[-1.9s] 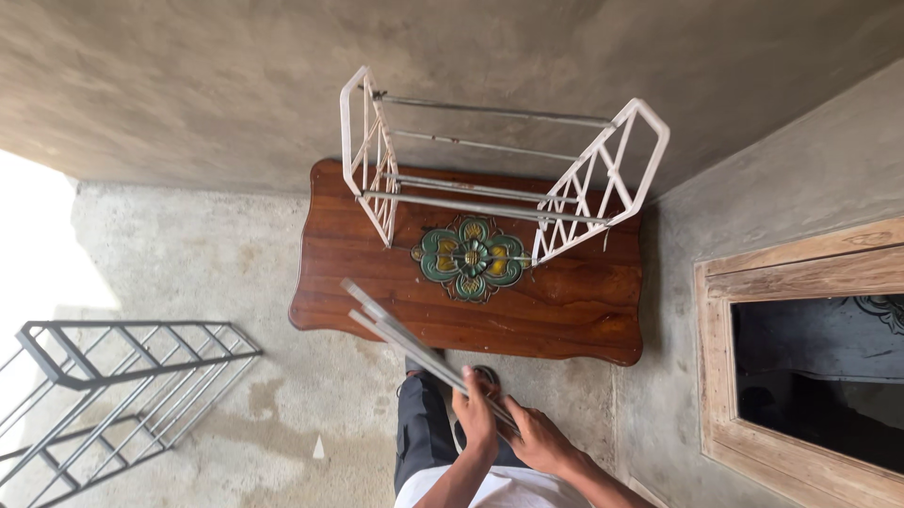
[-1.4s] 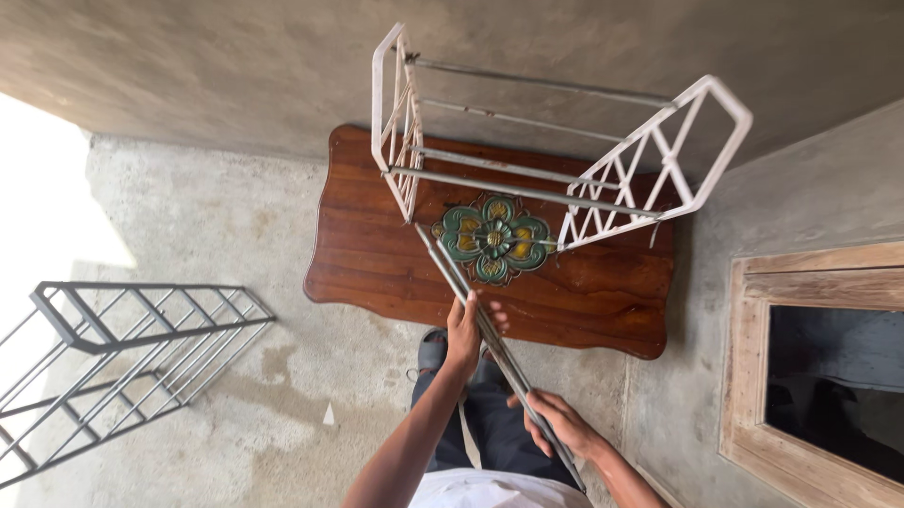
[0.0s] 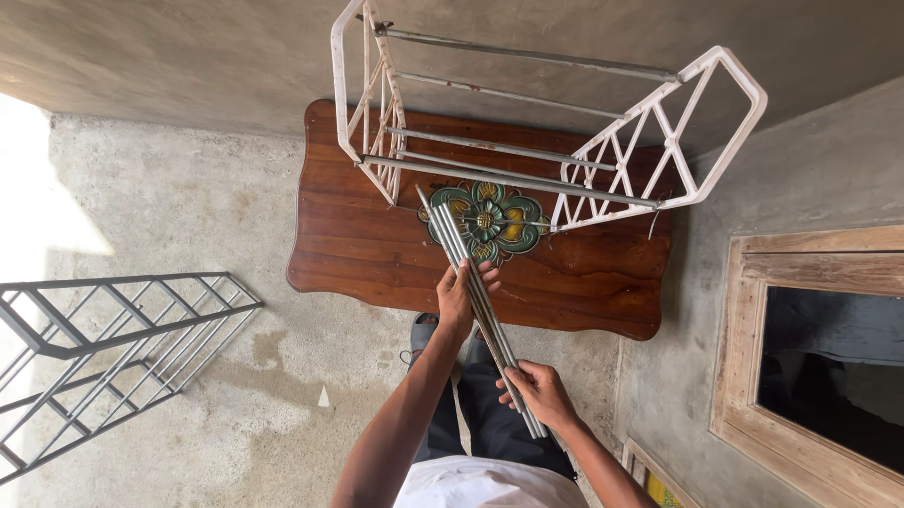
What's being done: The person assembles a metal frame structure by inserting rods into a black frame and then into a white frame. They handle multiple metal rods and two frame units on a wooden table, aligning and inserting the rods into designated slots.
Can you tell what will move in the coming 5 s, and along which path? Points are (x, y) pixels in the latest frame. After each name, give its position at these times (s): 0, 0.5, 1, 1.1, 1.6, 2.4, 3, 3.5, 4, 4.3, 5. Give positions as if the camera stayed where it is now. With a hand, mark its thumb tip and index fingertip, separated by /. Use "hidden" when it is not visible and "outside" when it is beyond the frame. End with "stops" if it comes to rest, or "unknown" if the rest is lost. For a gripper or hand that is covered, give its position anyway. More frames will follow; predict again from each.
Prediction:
bundle of metal rods: (486, 316) (493, 312) (492, 297) (491, 300) (524, 245) (540, 208) (532, 211) (503, 220) stops
black shoe rack: (110, 353) (110, 353) (110, 353) (110, 353) (110, 353) (110, 353) (110, 353) (110, 353) (110, 353) (110, 353) (210, 373)
left hand: (461, 262)/(476, 262) (469, 263)/(484, 261) (476, 268)/(486, 268) (477, 271)/(486, 271) (446, 300)/(454, 304) (414, 361)/(428, 370) (402, 390)/(405, 393) (360, 418)/(359, 416) (205, 483)/(197, 481) outside outside
right hand: (507, 369)/(499, 374) (508, 363)/(502, 374) (499, 343)/(496, 350) (496, 343)/(494, 353) (518, 292)/(514, 301) (529, 255)/(538, 270) (527, 259)/(546, 256) (535, 260)/(547, 249) (412, 318)/(413, 307) (256, 346)/(256, 333) (114, 363)/(131, 339)

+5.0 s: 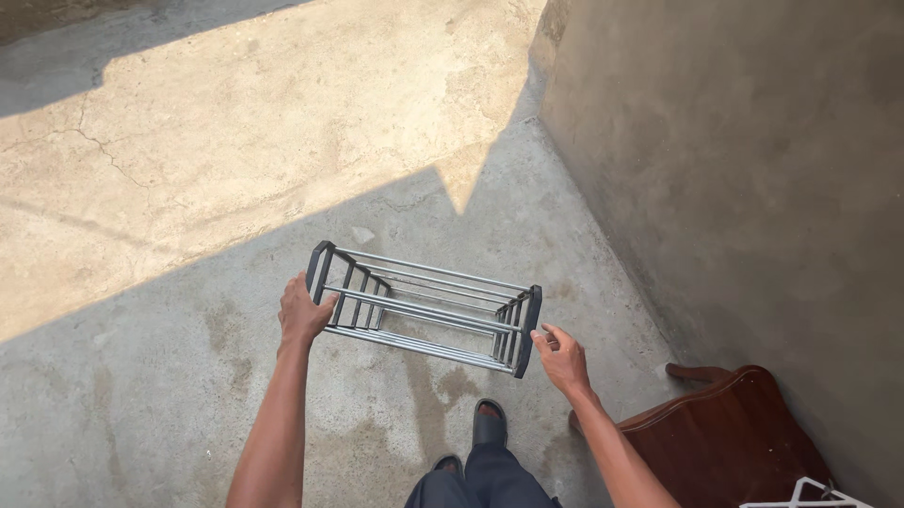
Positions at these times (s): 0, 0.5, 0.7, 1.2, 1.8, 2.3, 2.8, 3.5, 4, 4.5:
black shoe rack: (424, 310) (418, 302) (435, 295) (538, 275) (622, 261) (638, 259) (642, 260) (650, 255) (661, 249) (661, 225)
left hand: (333, 295)/(296, 271) (329, 264)/(313, 251) (350, 241)/(342, 231) (492, 182)/(490, 168) (620, 156)/(623, 134) (655, 146)/(657, 129) (651, 145)/(659, 130) (644, 142)/(664, 127) (656, 151)/(671, 122) (677, 226)/(690, 224)
right hand: (533, 333)/(543, 324) (540, 303)/(544, 311) (560, 308)/(565, 316) (670, 333)/(673, 343) (756, 339)/(752, 357) (756, 343)/(752, 361) (752, 345)/(746, 362) (751, 342)/(743, 354) (751, 342)/(766, 353) (664, 382)/(680, 386)

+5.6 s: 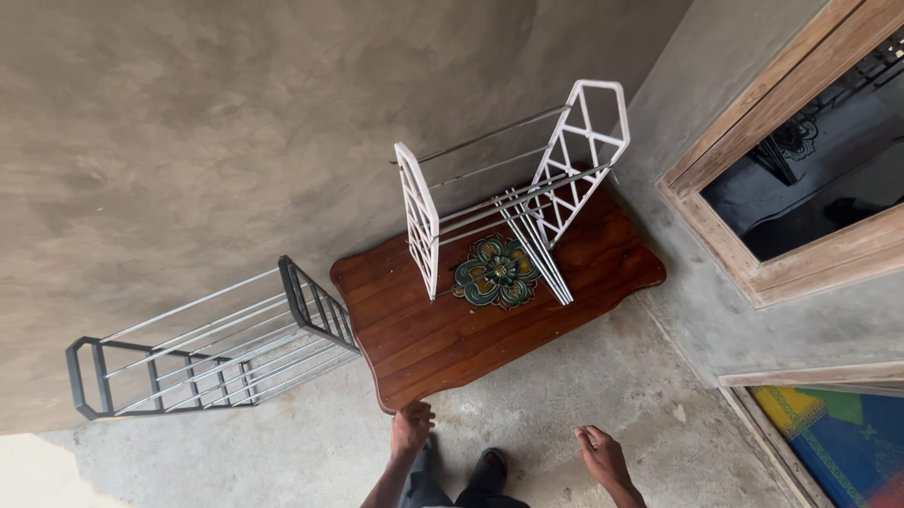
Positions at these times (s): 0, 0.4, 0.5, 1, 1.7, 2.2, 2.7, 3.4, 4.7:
bundle of metal rods: (535, 247) (535, 247) (535, 247) (535, 247) (535, 247) (535, 247) (535, 247) (517, 221) (503, 203)
metal rod: hidden hidden hidden hidden hidden hidden hidden (521, 230) (503, 292)
left hand: (429, 403)/(431, 403) (417, 395)/(419, 396) (416, 384)/(417, 386) (473, 301)/(471, 304) (440, 268)/(399, 270) (415, 239)/(407, 234) (422, 238)/(411, 233) (461, 356)/(451, 359) (495, 336)/(488, 337)
right hand: (570, 425)/(571, 425) (561, 369)/(562, 371) (559, 355)/(561, 354) (554, 290)/(561, 282) (548, 229)/(557, 209) (548, 203)/(545, 199) (545, 250)/(549, 242) (529, 250)/(539, 251) (531, 290)/(533, 288)

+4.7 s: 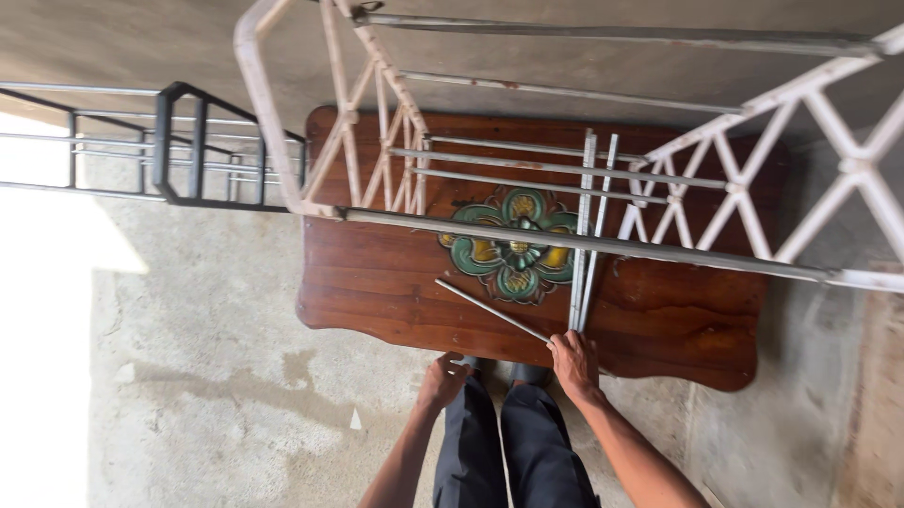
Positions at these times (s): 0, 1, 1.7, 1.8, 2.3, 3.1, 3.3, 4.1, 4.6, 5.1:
metal rod: (514, 322) (501, 301) stops
metal rod: (557, 168) (557, 168) (557, 168) (564, 175) (569, 175) (566, 182) (571, 173) (560, 170) (573, 166) (546, 203)
left hand: (465, 366)/(460, 356) (427, 312)/(426, 299) (402, 202)/(389, 175) (401, 197)/(396, 174) (406, 201)/(405, 187) (401, 201)/(403, 194) (400, 200)/(403, 190) (399, 199)/(404, 192) (401, 201)/(405, 191) (388, 194)/(394, 196)
right hand: (550, 345)/(555, 343) (529, 324)/(531, 310) (466, 187)/(468, 158) (457, 178)/(457, 155) (459, 172)/(463, 166) (453, 174)/(467, 171) (452, 172)/(469, 177) (447, 168)/(459, 177) (438, 163)/(454, 173) (445, 172)/(445, 178)

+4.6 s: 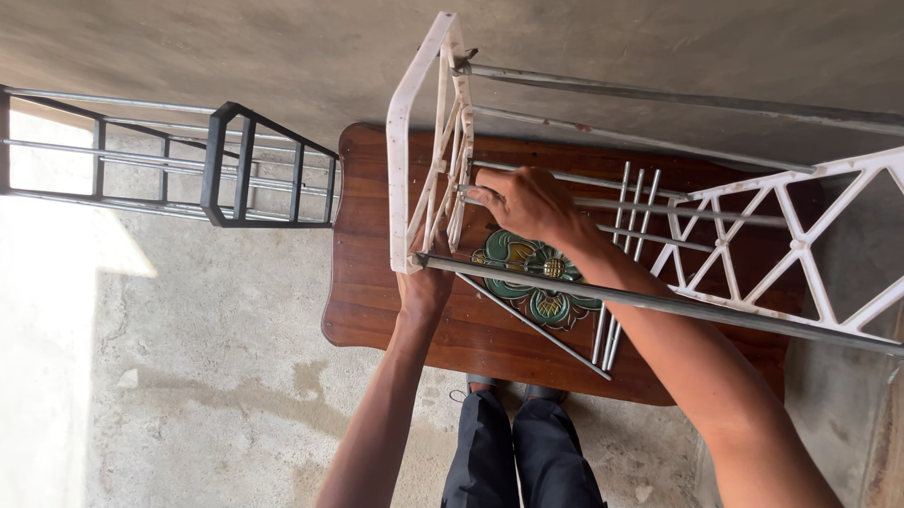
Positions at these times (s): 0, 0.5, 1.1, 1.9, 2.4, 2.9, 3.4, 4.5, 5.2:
metal rod: (621, 206) (595, 245) (537, 305) (564, 283) (539, 326) (581, 279) (585, 279) (539, 261) (539, 261)
metal rod: (593, 226) (593, 226) (593, 226) (593, 226) (593, 226) (593, 226) (593, 226) (571, 220) (586, 220)
left hand: (438, 231)/(441, 220) (427, 225)/(430, 225) (524, 334)/(494, 299) (525, 392)/(518, 376) (478, 414)/(475, 400) (485, 403)/(478, 389) (461, 278)/(417, 244) (420, 231)/(415, 228) (407, 226)/(413, 239)
right hand: (476, 193)/(490, 202) (486, 204)/(483, 209) (529, 212)/(524, 206) (556, 278)/(557, 287) (535, 325)/(537, 334) (571, 270)/(578, 280) (576, 265)/(587, 272) (481, 228)/(486, 218) (486, 226)/(493, 228)

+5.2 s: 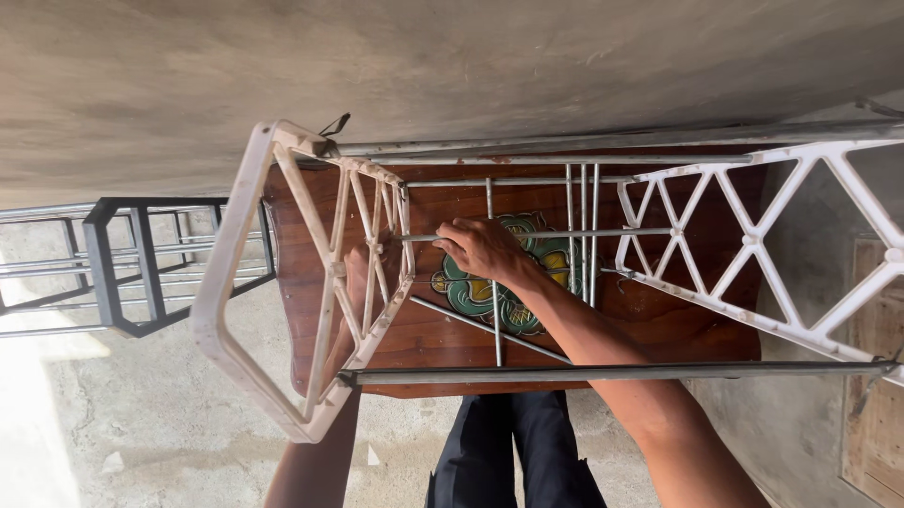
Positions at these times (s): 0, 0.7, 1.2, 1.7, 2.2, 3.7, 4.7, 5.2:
metal rod: (537, 234) (537, 236) (534, 235) (543, 236) (542, 224) (538, 266) (549, 280) (536, 282)
left hand: (358, 256)/(370, 266) (355, 262)/(367, 259) (359, 259)/(370, 261) (378, 256)/(382, 252) (392, 244)/(392, 243) (539, 264)/(543, 262) (508, 296)/(503, 281) (474, 327)/(471, 322)
right hand: (440, 243)/(448, 243) (440, 242)/(451, 245) (427, 246)/(438, 240) (435, 238)/(451, 248) (447, 219)/(450, 226) (553, 289)/(552, 275) (545, 306)/(546, 306) (536, 302)/(546, 287)

